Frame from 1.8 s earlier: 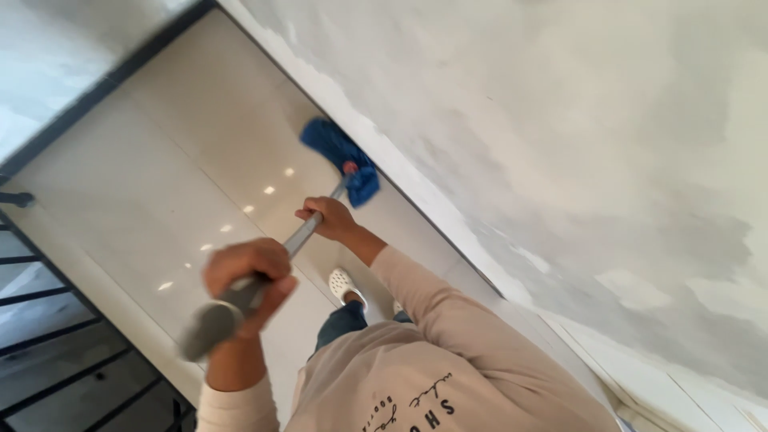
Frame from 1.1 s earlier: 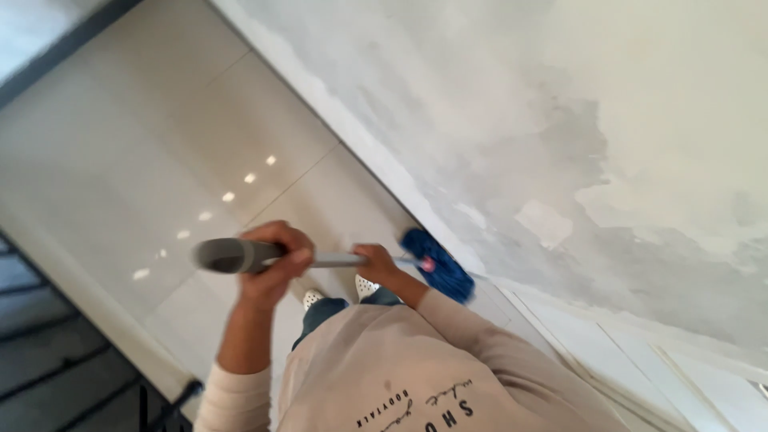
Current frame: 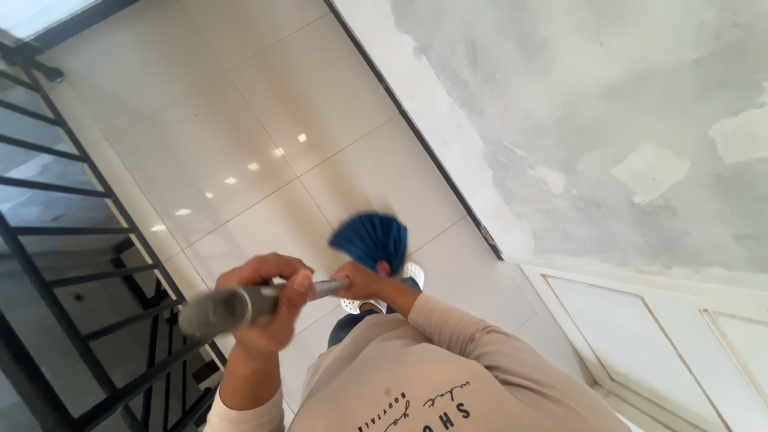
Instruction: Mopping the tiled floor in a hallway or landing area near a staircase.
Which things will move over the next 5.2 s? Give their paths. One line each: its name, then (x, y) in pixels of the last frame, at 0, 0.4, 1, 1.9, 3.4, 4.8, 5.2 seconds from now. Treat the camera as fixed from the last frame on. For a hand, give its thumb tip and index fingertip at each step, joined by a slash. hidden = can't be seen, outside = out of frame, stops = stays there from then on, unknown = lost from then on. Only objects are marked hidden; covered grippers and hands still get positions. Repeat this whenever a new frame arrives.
blue mop with gray handle: (332, 286) (267, 293) (310, 365) outside outside outside outside
left hand: (306, 270)/(299, 276) (201, 347)/(200, 358) outside outside outside outside outside
right hand: (330, 296)/(342, 292) (274, 290)/(283, 287) (299, 342)/(305, 334) outside/(276, 428) outside outside outside

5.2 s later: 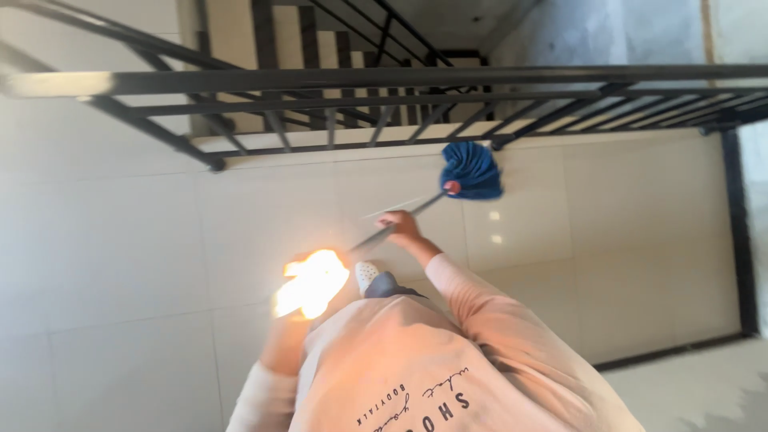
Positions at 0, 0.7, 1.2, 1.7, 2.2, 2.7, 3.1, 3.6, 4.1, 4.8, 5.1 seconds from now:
blue mop with gray handle: (379, 235) (124, 332) (361, 278) (433, 288) outside outside (419, 373) (348, 430) outside (376, 419) (493, 373)
left hand: (344, 275)/(340, 276) outside (336, 370)/(319, 362) (419, 361)/(416, 355) outside outside outside outside outside outside outside
right hand: (376, 224)/(377, 223) (163, 294)/(155, 287) (352, 253)/(361, 257) (419, 261)/(422, 261) (173, 414)/(167, 411) (191, 415)/(199, 410) (407, 333)/(410, 330) (348, 386)/(339, 377) outside (367, 365)/(376, 348) (466, 337)/(484, 322)

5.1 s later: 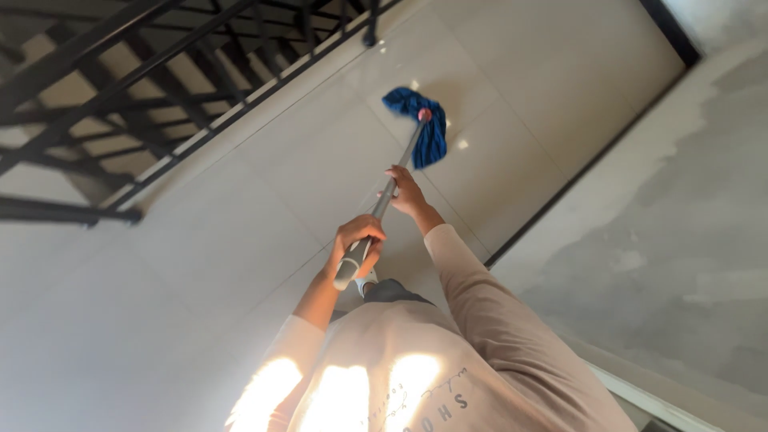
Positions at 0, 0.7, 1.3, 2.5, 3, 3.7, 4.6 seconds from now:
blue mop with gray handle: (386, 196) (367, 223) (438, 325) outside outside outside outside
left hand: (378, 243)/(379, 238) (366, 215)/(373, 213) (484, 347)/(495, 349) outside outside outside outside
right hand: (378, 194)/(385, 172) (347, 208)/(365, 225) (411, 305)/(415, 298) outside (400, 429)/outside outside outside

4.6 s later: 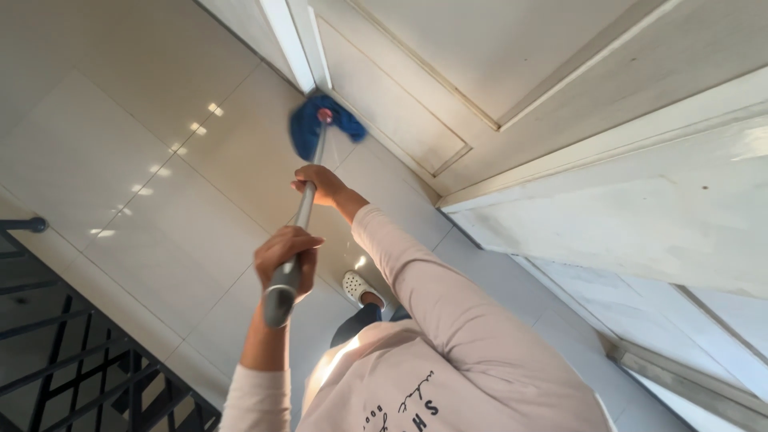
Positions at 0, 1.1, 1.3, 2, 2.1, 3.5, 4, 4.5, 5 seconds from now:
blue mop with gray handle: (307, 200) (462, 329) (417, 364) outside outside outside outside outside outside
left hand: (308, 242)/(314, 241) (456, 354)/(461, 353) (385, 422)/(388, 421) outside outside outside outside outside outside
right hand: (292, 184)/(306, 186) (446, 313)/(452, 315) (403, 338)/(408, 337) (308, 422)/(314, 419) outside outside outside outside outside

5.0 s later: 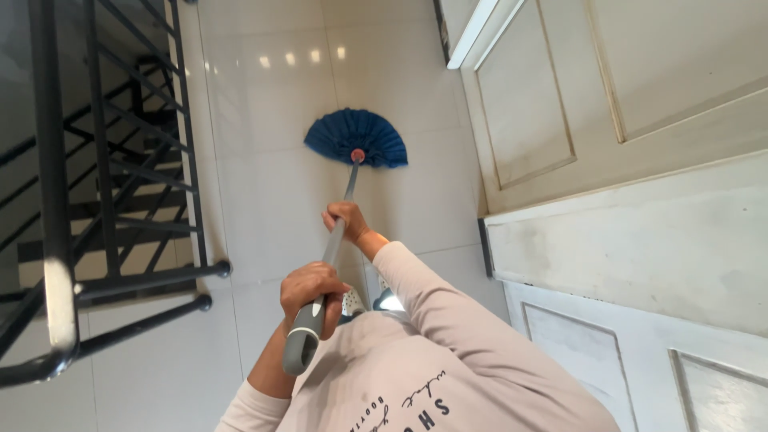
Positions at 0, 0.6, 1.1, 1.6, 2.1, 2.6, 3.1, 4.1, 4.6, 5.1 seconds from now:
blue mop with gray handle: (337, 233) (328, 244) (333, 241) (335, 233) (370, 81) (443, 54) (505, 220) (667, 423) outside outside
left hand: (333, 295)/(341, 289) (316, 303)/(322, 300) (313, 292)/(323, 287) (299, 220)/(303, 216) (392, 101)/(396, 91) outside (530, 170)/(527, 174) outside outside outside
right hand: (323, 209)/(336, 216) (318, 222)/(330, 228) (323, 219)/(335, 226) (329, 225)/(343, 233) (350, 96)/(359, 88) (418, 87)/(421, 92) (480, 233)/(484, 243) (594, 364)/(595, 383) outside (545, 384)/(551, 399)

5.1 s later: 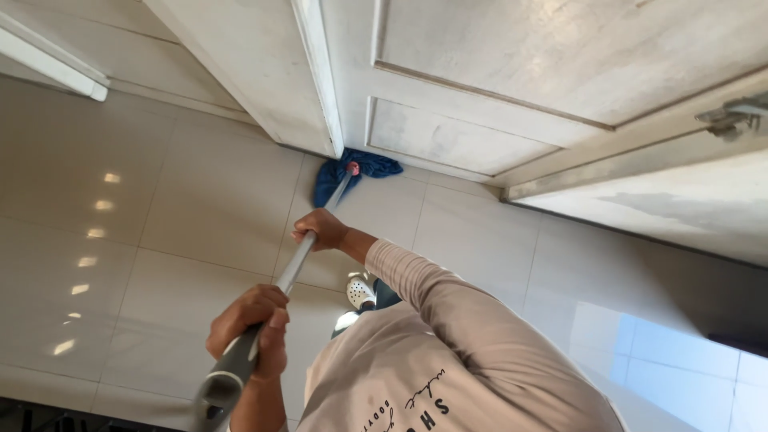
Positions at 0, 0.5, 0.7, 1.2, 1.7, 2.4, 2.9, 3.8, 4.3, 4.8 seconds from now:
blue mop with gray handle: (306, 245) (427, 246) (491, 263) (353, 304) (218, 301) (439, 329) (362, 388) outside (411, 407) outside
left hand: (280, 307)/(275, 318) (420, 275)/(411, 278) (487, 282)/(486, 280) (314, 370)/(314, 376) (214, 369)/(207, 381) (424, 357)/(418, 362) outside outside outside outside
right hand: (295, 235)/(313, 235) (413, 242)/(413, 236) (475, 261)/(476, 254) (341, 283)/(358, 285) (213, 283)/(232, 277) (431, 315)/(431, 308) (362, 356)/(371, 357) (208, 424)/(224, 416) (415, 377)/(423, 378) outside

